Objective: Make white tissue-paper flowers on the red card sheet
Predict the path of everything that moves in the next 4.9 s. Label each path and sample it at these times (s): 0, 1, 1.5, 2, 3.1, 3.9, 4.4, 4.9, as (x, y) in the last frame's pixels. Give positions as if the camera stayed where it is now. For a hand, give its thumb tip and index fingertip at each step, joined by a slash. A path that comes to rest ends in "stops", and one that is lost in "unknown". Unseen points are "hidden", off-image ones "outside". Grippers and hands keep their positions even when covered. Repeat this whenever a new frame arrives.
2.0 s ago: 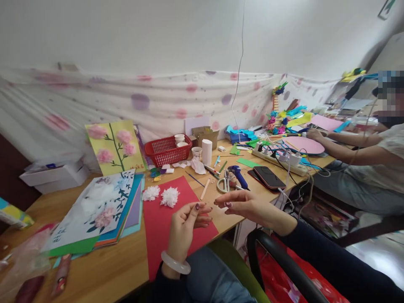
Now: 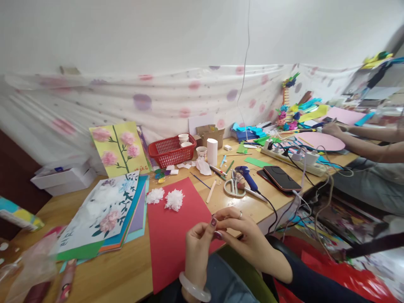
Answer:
blue hot glue gun: (246, 176) (246, 176) (243, 171) hidden (168, 193) (167, 192) (166, 193) (166, 196)
left hand: (216, 219)/(220, 230) (170, 248)/(173, 230) (173, 257)/(170, 233) (182, 261)/(177, 228) (181, 270)/(176, 235) stops
right hand: (218, 231)/(212, 231) (228, 184)/(229, 192) (242, 175)/(248, 177) unknown

